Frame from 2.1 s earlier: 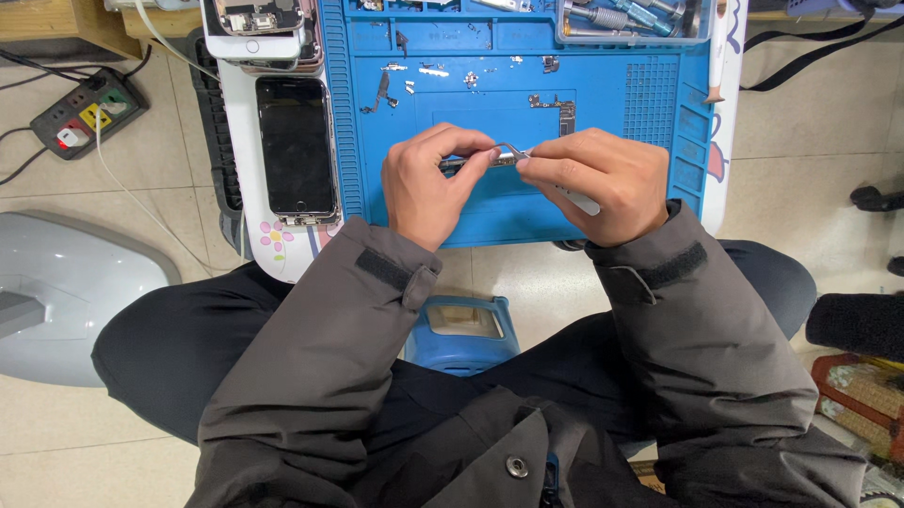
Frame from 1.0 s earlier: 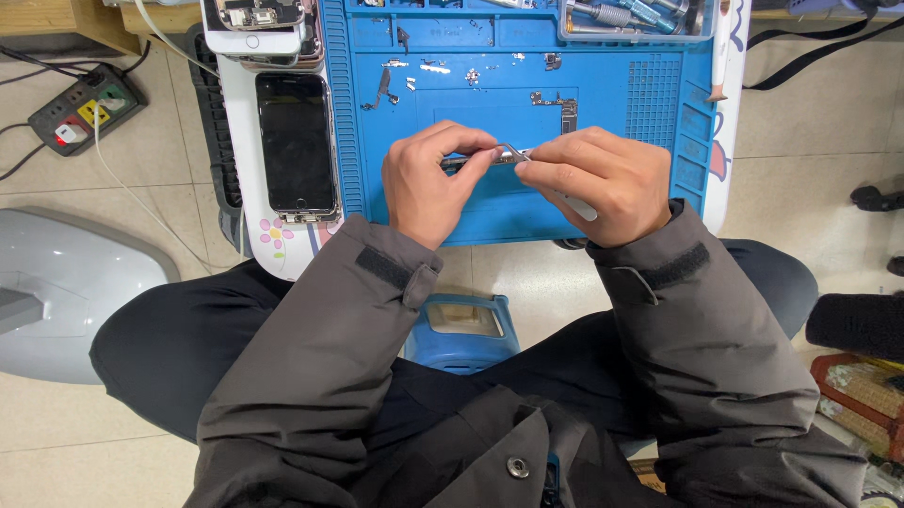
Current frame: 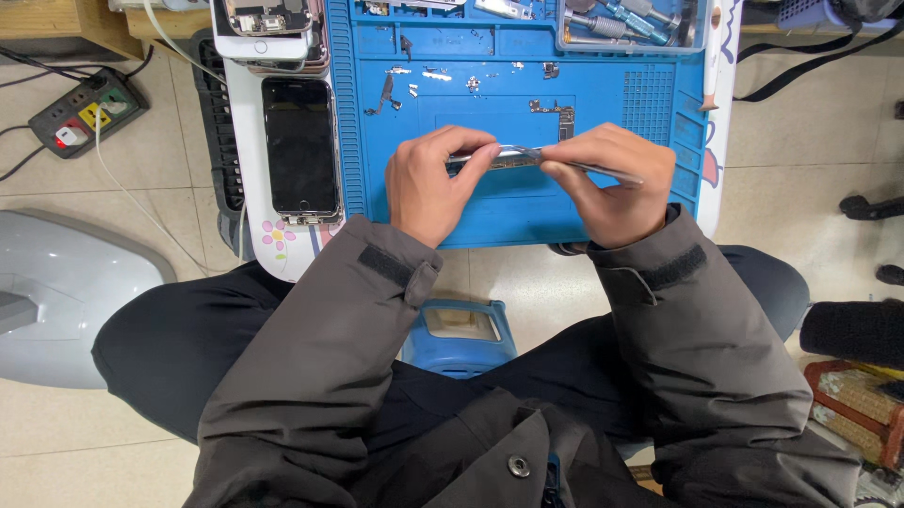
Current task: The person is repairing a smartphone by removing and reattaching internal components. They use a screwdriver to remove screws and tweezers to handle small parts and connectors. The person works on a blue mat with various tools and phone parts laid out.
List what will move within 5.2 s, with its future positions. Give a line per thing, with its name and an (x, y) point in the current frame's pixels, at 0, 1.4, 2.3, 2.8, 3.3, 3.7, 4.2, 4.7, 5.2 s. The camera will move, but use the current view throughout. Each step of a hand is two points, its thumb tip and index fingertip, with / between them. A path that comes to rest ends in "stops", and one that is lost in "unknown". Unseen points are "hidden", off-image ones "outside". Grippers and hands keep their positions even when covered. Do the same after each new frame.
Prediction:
silver phone rear housing: (508, 158) (507, 159) (508, 157) (505, 156) (507, 161) (506, 157) (507, 158) (507, 158) (489, 158)
metal tweezers: (582, 165) (521, 190) (636, 201) (621, 176) (609, 148) stops
blue precision screwdriver: (633, 21) (633, 21) (633, 21) (633, 21) (633, 21) (633, 21) (645, 7) (576, 171) (513, 160)
left hand: (489, 143)/(495, 143) (476, 120)/(471, 177) (481, 129)/(467, 187) (458, 174)/(483, 146) (454, 171)/(480, 154) (453, 165)/(477, 155) (455, 165)/(477, 159) (457, 169)/(475, 155) (456, 170)/(476, 152)
right hand: (544, 155)/(541, 154) (497, 176)/(494, 175) (616, 175)/(609, 183) (599, 188)/(607, 148) (648, 100)/(642, 91) (656, 4)/outside (650, 14)/(656, 1) (565, 168)/(563, 162) (504, 164)/(503, 160)

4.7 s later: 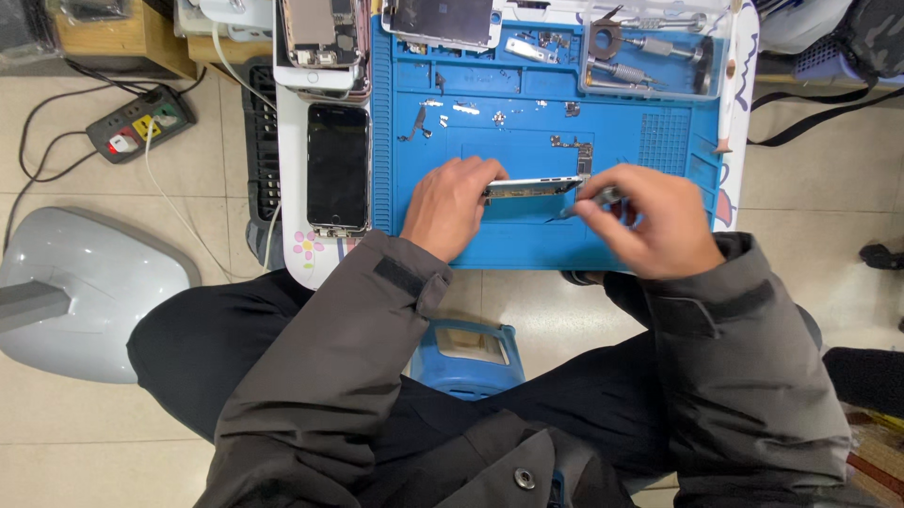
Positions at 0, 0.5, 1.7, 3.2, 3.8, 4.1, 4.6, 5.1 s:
silver phone rear housing: (527, 188) (509, 187) (499, 186) (484, 187) stops
blue precision screwdriver: (590, 203) (536, 190) (523, 187) hidden hidden hidden hidden hidden
right hand: (581, 201)/(579, 195) (523, 193)/(523, 189) (512, 187)/(512, 187) (493, 173)/(491, 165) (497, 176)/(497, 174) (494, 173)/(496, 175) (488, 174)/(489, 170) (494, 175)/(499, 174)

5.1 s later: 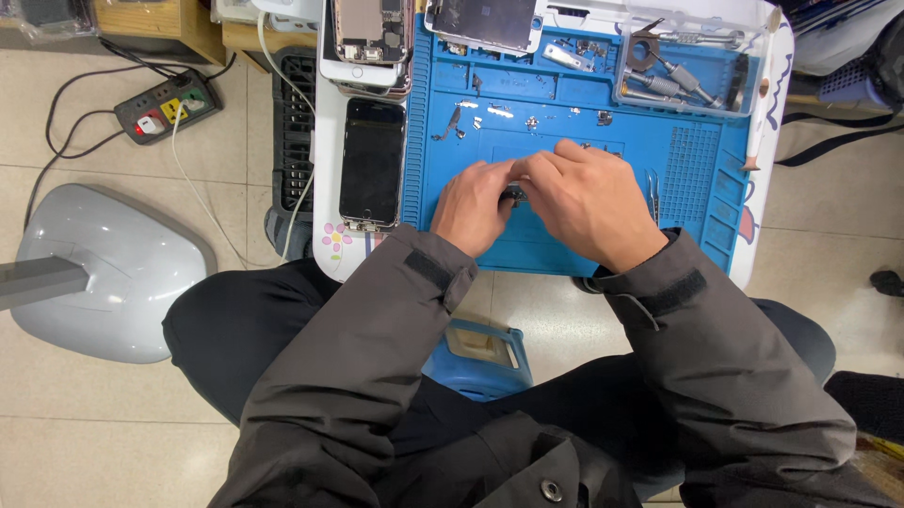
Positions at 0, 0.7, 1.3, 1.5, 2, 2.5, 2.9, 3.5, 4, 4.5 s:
left hand: (509, 197)/(524, 175) (509, 197)/(524, 182) (506, 199)/(520, 187) (509, 198)/(524, 182) (508, 197)/(526, 176) (509, 197)/(520, 183) (507, 195)/(518, 182) (508, 199)/(521, 170) (506, 196)/(511, 178) (507, 195)/(511, 188)

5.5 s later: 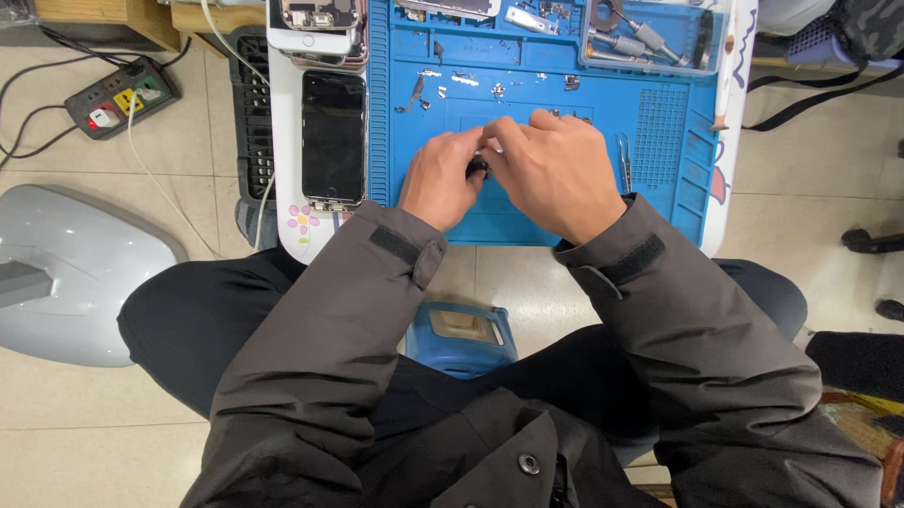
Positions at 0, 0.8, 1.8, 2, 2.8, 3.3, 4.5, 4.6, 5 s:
silver phone rear housing: (480, 164) (521, 154) (519, 147) (518, 145) (499, 153) (494, 153) (482, 160) stops
blue precision screwdriver: hidden (617, 148) (576, 147) (577, 147) (530, 159) (525, 156) hidden hidden hidden
left hand: (478, 170)/(484, 156) (480, 169)/(498, 143) (477, 163)/(493, 118) (475, 163)/(489, 110) (481, 167)/(490, 147) (481, 168)/(491, 147) (478, 170)/(483, 150) (481, 171)/(481, 151) (480, 170)/(489, 142)
right hand: (491, 147)/(497, 142) (621, 137)/(623, 125) (587, 124)/(587, 134) (587, 122)/(588, 133) (509, 151)/(518, 153) (505, 152)/(514, 150) (483, 139)/(493, 134) (484, 140)/(491, 131) (491, 140)/(492, 130)

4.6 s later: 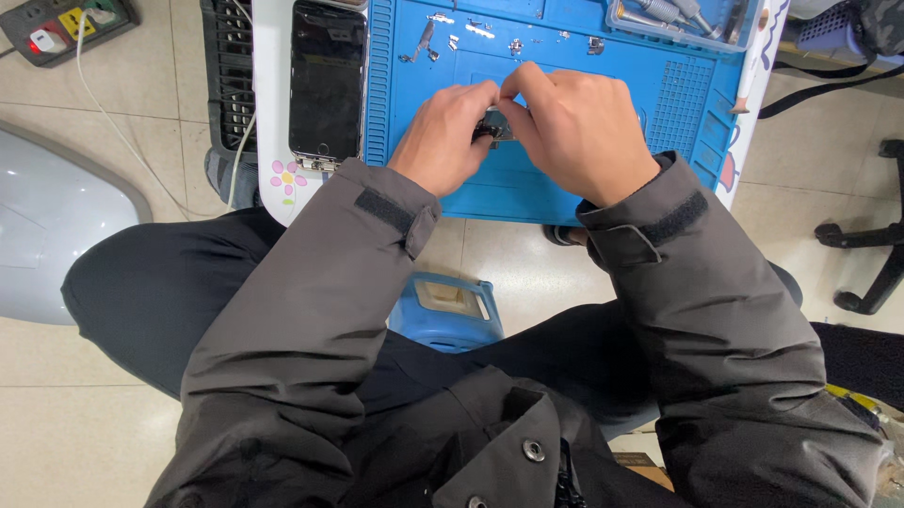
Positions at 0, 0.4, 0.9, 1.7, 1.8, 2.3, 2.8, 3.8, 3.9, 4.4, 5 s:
left hand: (491, 138)/(494, 114) (490, 137)/(503, 105) (493, 137)/(505, 102) (489, 136)/(517, 92) (494, 137)/(519, 94) (492, 136)/(512, 99) (490, 138)/(517, 85) (487, 133)/(502, 106) stops
right hand: (503, 103)/(512, 93) (513, 103)/(515, 91) (519, 106)/(512, 95) (500, 106)/(506, 85) (515, 99)/(510, 95) (502, 99)/(513, 90) (526, 98)/(516, 91) (516, 98)/(521, 98) stops

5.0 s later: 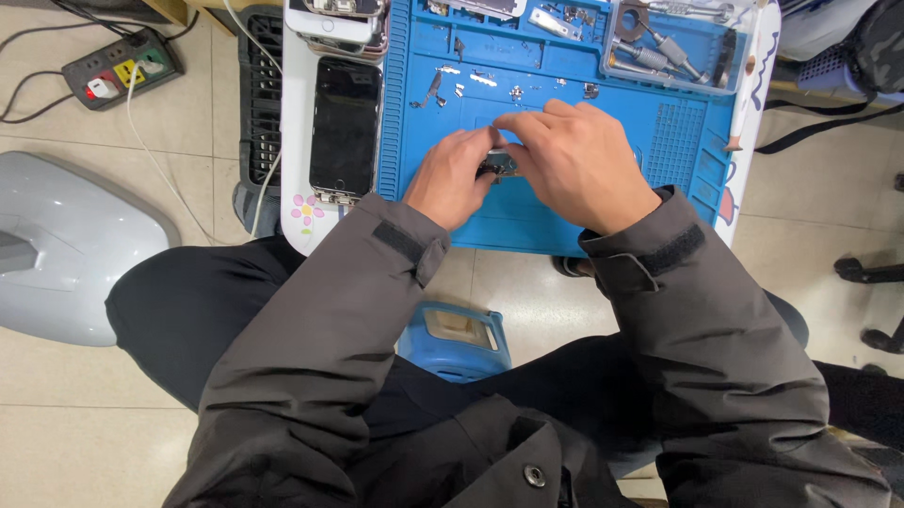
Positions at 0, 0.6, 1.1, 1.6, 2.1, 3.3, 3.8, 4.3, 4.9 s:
silver phone rear housing: (503, 164) (537, 161) (540, 157) (541, 159) (542, 146) (534, 189) (517, 189) (509, 189) (520, 191)
blue precision screwdriver: hidden (660, 134) (715, 42) (677, 53) stops
left hand: (491, 170)/(502, 150) (496, 173)/(508, 155) (508, 167)/(509, 148) (503, 168)/(504, 162) (515, 172)/(512, 162) (512, 179)/(496, 165) (460, 103)/(456, 97) (461, 101)/(456, 103) (461, 90)/(451, 96)
right hand: (511, 144)/(505, 130) (662, 121)/(647, 120) (723, 43)/(719, 31) (707, 56)/(699, 36) (612, 179)/(613, 152) (568, 177)/(555, 174) (542, 173)/(541, 173) (536, 175)/(537, 170) (634, 181)/(650, 176)

